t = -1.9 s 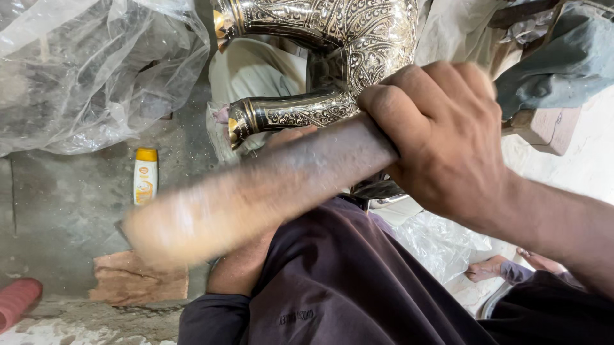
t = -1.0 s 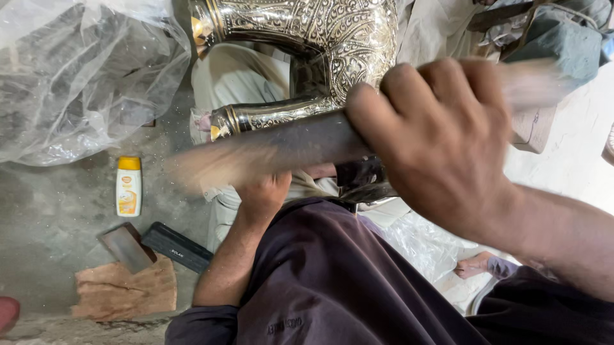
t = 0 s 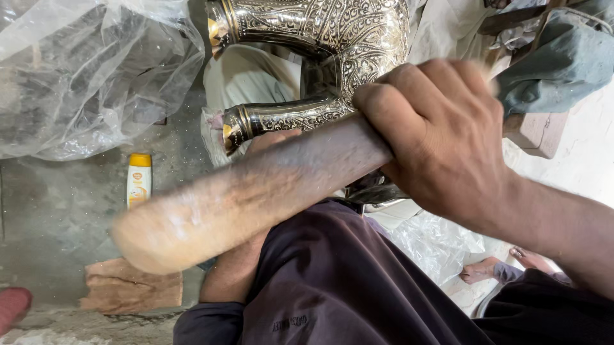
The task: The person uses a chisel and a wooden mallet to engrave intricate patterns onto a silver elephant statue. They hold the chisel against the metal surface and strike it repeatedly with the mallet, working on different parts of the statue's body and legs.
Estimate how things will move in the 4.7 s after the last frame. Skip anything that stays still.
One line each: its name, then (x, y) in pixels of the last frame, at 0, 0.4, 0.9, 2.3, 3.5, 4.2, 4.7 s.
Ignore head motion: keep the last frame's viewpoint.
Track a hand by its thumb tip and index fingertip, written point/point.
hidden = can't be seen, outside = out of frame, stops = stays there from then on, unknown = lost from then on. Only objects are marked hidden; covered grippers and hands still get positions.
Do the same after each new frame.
wooden mallet: (321, 163) (317, 146) (394, 129) (386, 120) (305, 152) (370, 111) (323, 138)
left hand: (292, 149)/(293, 147) (290, 153)/(288, 146) (287, 152)/(284, 146) (283, 150)/(278, 142) (279, 149)/(275, 137) (280, 152)/(274, 141) (280, 152)/(276, 146)
right hand: (364, 99)/(375, 98) (357, 104)/(393, 96) (360, 113)/(404, 104) (358, 96)/(380, 99) (348, 98)/(387, 93) (354, 86)/(375, 90) (366, 83)/(378, 86)

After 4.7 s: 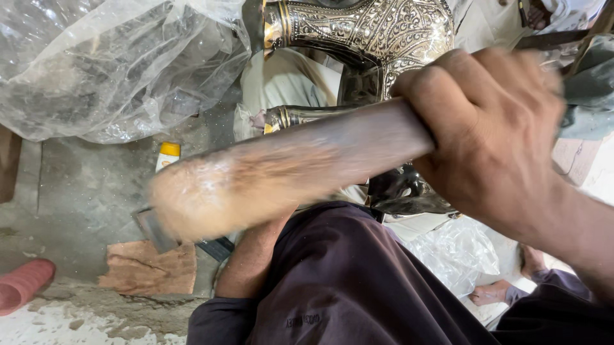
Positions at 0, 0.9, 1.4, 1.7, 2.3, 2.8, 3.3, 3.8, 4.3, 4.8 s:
wooden mallet: (365, 142) (426, 115) (388, 124) (424, 120) (406, 127) (414, 132) (345, 164) (340, 162) (470, 144) (498, 147)
small metal chisel: hidden hidden hidden hidden hidden hidden hidden hidden (235, 209) (232, 157)
left hand: (307, 152)/(303, 146) (307, 151)/(296, 142) (297, 151)/(291, 145) (296, 153)/(292, 157) (294, 151)/(293, 148) (297, 153)/(288, 145) (297, 152)/(284, 147) (290, 162)/(282, 157) (272, 182)/(259, 177) (259, 151)/(227, 141)
right hand: (414, 92)/(426, 95) (432, 87)/(430, 92) (419, 75)/(430, 87) (414, 81)/(422, 89) (388, 104)/(412, 93) (396, 102)/(436, 101) (386, 115)/(440, 111) (374, 128)/(411, 88) (494, 130)/(517, 118) (474, 166)/(485, 159)

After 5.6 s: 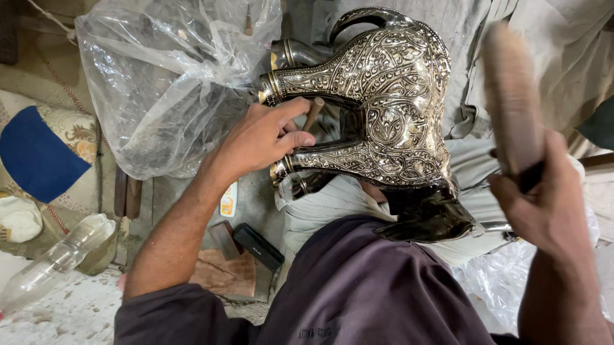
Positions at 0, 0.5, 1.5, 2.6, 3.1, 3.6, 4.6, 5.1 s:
wooden mallet: (515, 120) (426, 126) (426, 109) (428, 132) (433, 140) (425, 118) (411, 145) (455, 165)
small metal chisel: (311, 119) (316, 121) (316, 122) (311, 131) (311, 138) (308, 142) (290, 159) (274, 183)
left hand: (315, 138)/(309, 115) (319, 142)/(314, 117) (319, 144)/(312, 119) (318, 146)/(306, 126) (318, 151)/(304, 129) (313, 155)/(307, 135) (298, 164)/(291, 150) (296, 174)/(287, 166)
right hand: (493, 180)/(516, 135) (458, 156)/(453, 122) (465, 152)/(457, 116) (459, 152)/(455, 111) (455, 148)/(445, 114) (450, 146)/(465, 100) (435, 140)/(437, 111) (458, 160)/(468, 140)

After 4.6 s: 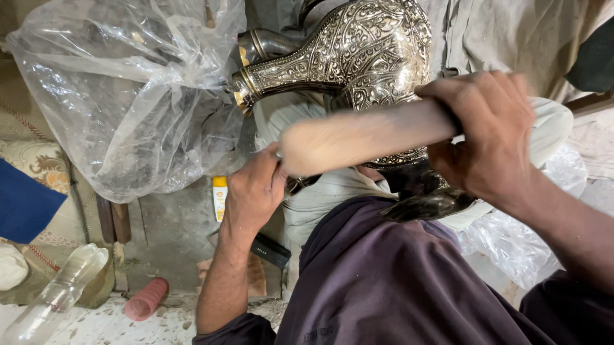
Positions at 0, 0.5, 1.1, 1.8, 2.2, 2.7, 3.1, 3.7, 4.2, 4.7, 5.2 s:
wooden mallet: (403, 127) (453, 143) (548, 174) (530, 167) (525, 159) (501, 167) (498, 175) (527, 163) (518, 174) (503, 152) (505, 159)
small metal chisel: (279, 159) (267, 188) (461, 132) (476, 152) (475, 152) (459, 153) (446, 153) (426, 154) (413, 151) (399, 147) hidden
left hand: (288, 164)/(279, 150) (289, 174)/(277, 168) (459, 153)/(466, 124) (462, 163)/(473, 144) (458, 164)/(466, 144) (446, 168)/(459, 144) (434, 172)/(444, 150) (424, 168)/(426, 150) (416, 165)/(410, 146) (407, 160)/(402, 144) (386, 161)/(393, 146)
right hand: (427, 118)/(427, 88) (454, 136)/(463, 116) (511, 193)/(531, 187) (496, 195)/(520, 181) (498, 189)/(517, 177) (508, 187)/(530, 167) (513, 195)/(531, 176) (533, 185)/(547, 166) (539, 173)/(545, 156) (540, 164)/(547, 145) (564, 155)/(562, 140)

